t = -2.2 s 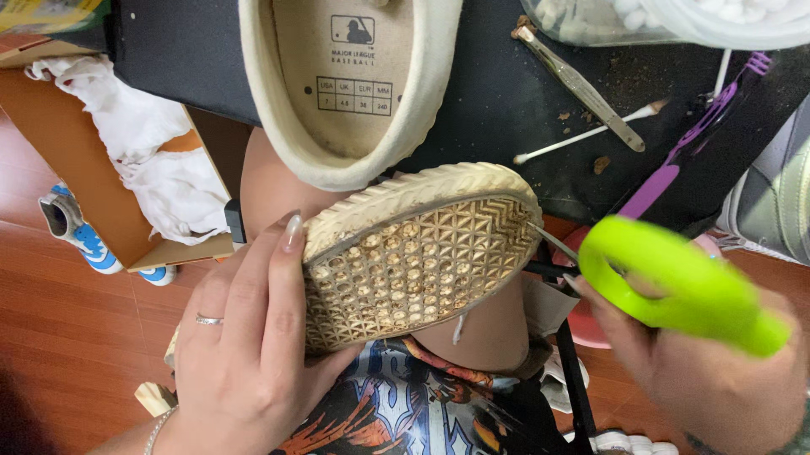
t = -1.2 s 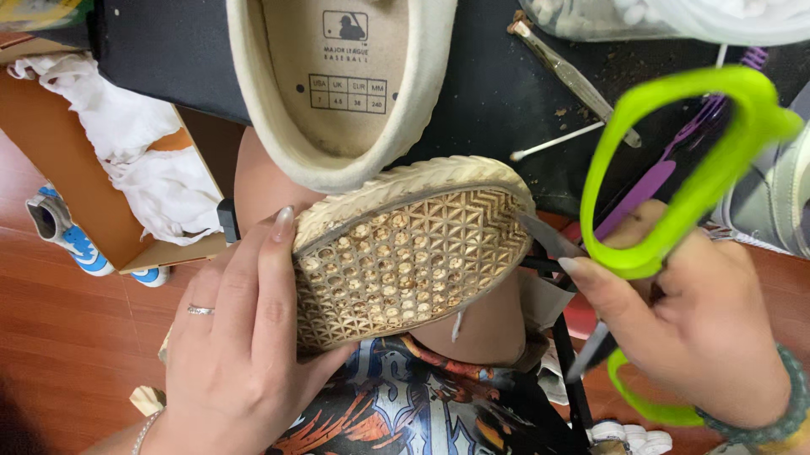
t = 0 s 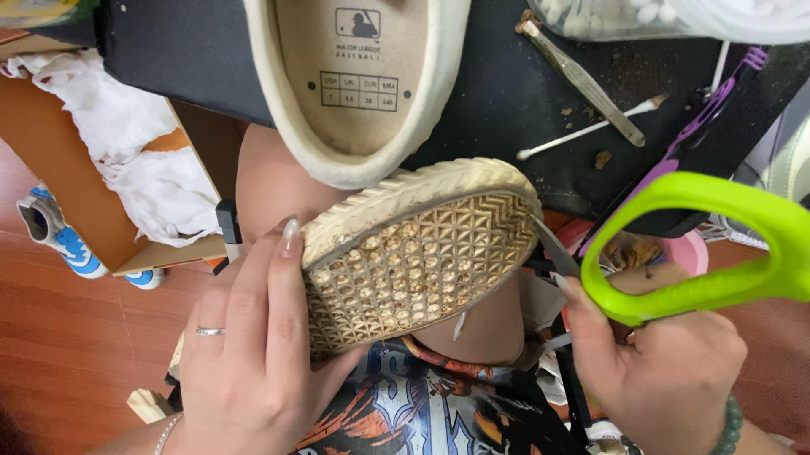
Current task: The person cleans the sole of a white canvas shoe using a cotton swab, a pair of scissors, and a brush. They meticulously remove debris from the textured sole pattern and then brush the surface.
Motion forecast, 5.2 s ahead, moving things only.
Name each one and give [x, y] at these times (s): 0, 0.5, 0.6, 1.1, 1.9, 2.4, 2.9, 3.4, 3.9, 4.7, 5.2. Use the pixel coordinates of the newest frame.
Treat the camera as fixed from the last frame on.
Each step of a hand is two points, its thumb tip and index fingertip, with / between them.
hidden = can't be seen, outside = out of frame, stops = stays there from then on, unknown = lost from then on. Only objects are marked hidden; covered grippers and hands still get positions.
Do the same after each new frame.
green-handled scissors: [623, 310] [607, 305] [611, 299] [602, 292] [634, 307] [640, 312] [640, 311] [653, 303] [651, 279] [618, 283] [634, 324]
right hand: [572, 291]/[601, 283] [558, 274]/[594, 273] [562, 273]/[593, 272] [554, 273]/[574, 279] [578, 284]/[611, 277] [592, 290]/[627, 270] [589, 289]/[633, 266] [608, 293]/[633, 264] [593, 280]/[617, 254] [581, 276]/[592, 280] [581, 311]/[613, 296]

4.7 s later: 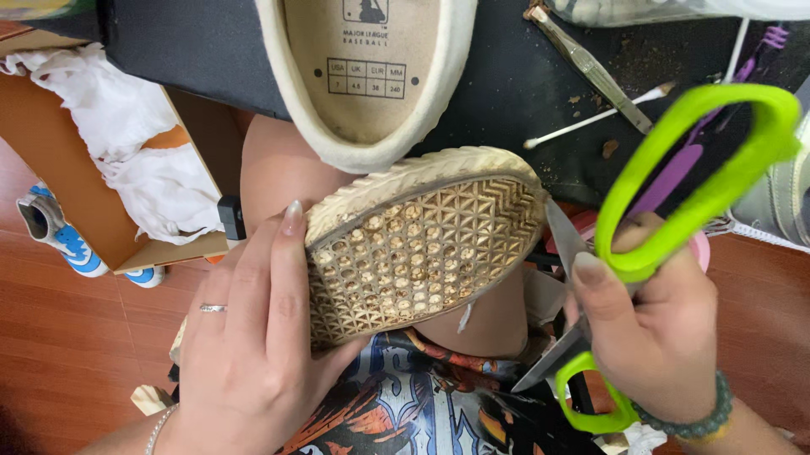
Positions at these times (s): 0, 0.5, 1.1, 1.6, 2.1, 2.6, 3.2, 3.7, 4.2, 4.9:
green-handled scissors: [623, 272] [637, 314] [649, 303] [642, 298] [627, 314] [602, 315] [617, 300] [640, 264] [636, 303] [637, 320]
right hand: [586, 265]/[597, 270] [584, 301]/[616, 287] [619, 301]/[630, 257] [615, 304]/[633, 270] [576, 293]/[609, 275] [561, 287]/[588, 290] [564, 279]/[596, 268] [575, 263]/[606, 232] [580, 282]/[611, 282] [580, 305]/[621, 266]

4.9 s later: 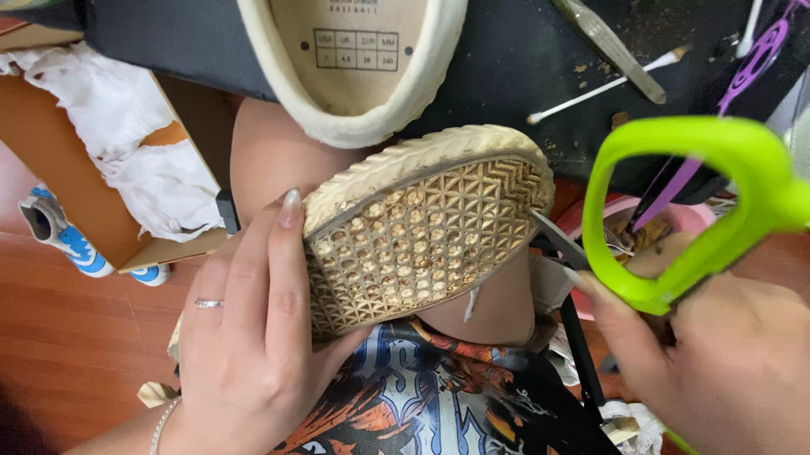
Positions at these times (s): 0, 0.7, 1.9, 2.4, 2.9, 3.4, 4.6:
white canvas shoe with dirty textured sole: [405, 234] [402, 241] [401, 248] [405, 245] [402, 246] stops
green-handled scissors: [648, 303] [602, 269] [668, 262] [662, 239] [652, 250] [642, 295] [634, 262]
left hand: [358, 310]/[286, 203] [357, 322]/[286, 211] [346, 337]/[289, 202] stops
right hand: [588, 290]/[629, 249] [554, 257]/[570, 269] [615, 269]/[632, 244] [618, 257]/[624, 224] [600, 262]/[624, 242] [586, 292]/[613, 272] [581, 265]/[610, 235]

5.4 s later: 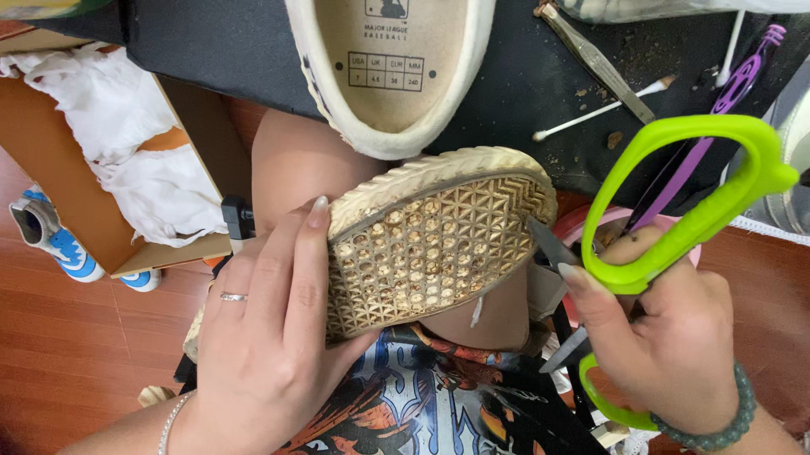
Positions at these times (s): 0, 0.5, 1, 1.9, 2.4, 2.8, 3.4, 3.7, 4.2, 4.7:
white canvas shoe with dirty textured sole: [415, 245] [412, 239] [414, 240] [415, 246] [414, 242] [410, 242] [400, 242] [396, 241] [391, 243] [387, 239]
green-handled scissors: [620, 282] [592, 271] [622, 280] [611, 272] [587, 264] [566, 274] [641, 270] [662, 316] [619, 273] [608, 284]
left hand: [365, 325]/[313, 208] [362, 322]/[313, 220] [363, 328]/[314, 216] [369, 327]/[315, 213] [372, 327]/[314, 210] [371, 325]/[311, 205] [368, 314]/[306, 210] [369, 313]/[300, 205] stops
right hand: [572, 272]/[593, 264] [554, 256]/[575, 264] [578, 258]/[599, 272] [586, 239]/[613, 242] [569, 250]/[602, 251] [576, 283]/[605, 290] [622, 254]/[603, 274] [631, 290]/[651, 299] [633, 254]/[679, 230] [648, 273]/[673, 249]

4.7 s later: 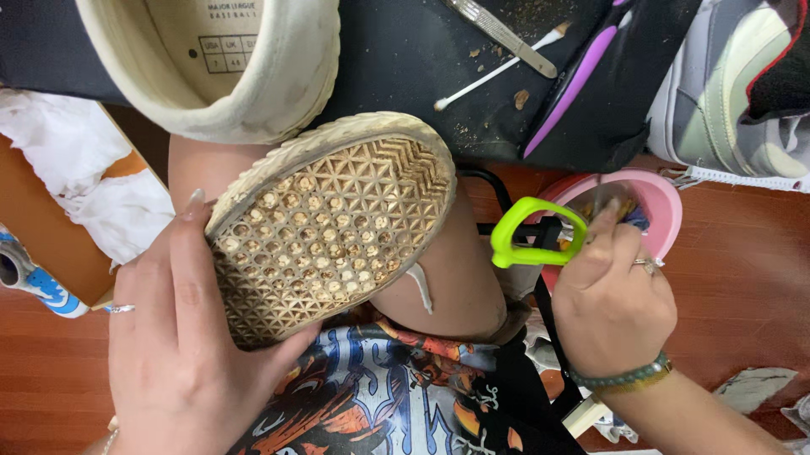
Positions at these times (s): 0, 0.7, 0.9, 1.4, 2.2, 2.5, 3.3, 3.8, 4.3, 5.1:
white canvas shoe with dirty textured sole: [314, 230] [313, 237] [310, 233] [328, 238] [331, 245] [334, 244] [330, 249] [330, 252] [331, 244] [390, 360]
green-handled scissors: [563, 250] [591, 241] [589, 238] [577, 313] [569, 272] [568, 273] [539, 258] [530, 295] [526, 285] outside
left hand: [301, 316]/[191, 205] [304, 315]/[193, 212] [303, 314]/[190, 211] [314, 310]/[201, 223] [295, 316]/[199, 224] [302, 312]/[202, 233] [290, 335]/[201, 231] [296, 332]/[198, 231] [302, 325]/[204, 230] [335, 384]/[425, 292]
right hand: [603, 234]/[620, 205] [580, 214]/[567, 229] [573, 214]/[559, 230] [545, 296]/[549, 298] [514, 267]/[550, 280] [510, 264]/[546, 273] [488, 248]/[518, 244] [487, 273]/[507, 282] [477, 264]/[500, 272] outside

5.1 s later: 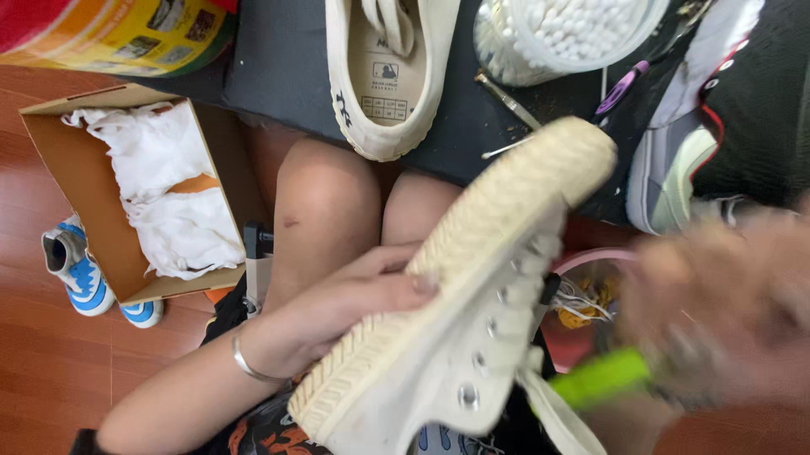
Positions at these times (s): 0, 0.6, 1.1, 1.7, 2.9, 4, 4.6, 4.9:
white canvas shoe with dirty textured sole: [456, 303] [467, 314] [369, 241] [373, 243] [372, 255] [395, 246] [407, 242] [411, 243]
green-handled scissors: [639, 360] [681, 203] [782, 52] outside outside hidden hidden hidden
purple and black toothbrush: [613, 101] [613, 101] [613, 101] [613, 101] [673, 147] [527, 264] [517, 248] [525, 253]
left hand: [435, 293]/[475, 271] [427, 299]/[475, 289] [370, 306]/[312, 188] [365, 304]/[312, 193] [372, 314]/[317, 209] [368, 310]/[345, 201] [378, 303]/[345, 206] [380, 301]/[344, 209]
right hand: outside/[782, 284] [768, 156]/[696, 209] [807, 9]/outside outside [695, 87]/[702, 119] [528, 274]/[522, 286] [522, 269]/[518, 272] [521, 276]/[517, 276]

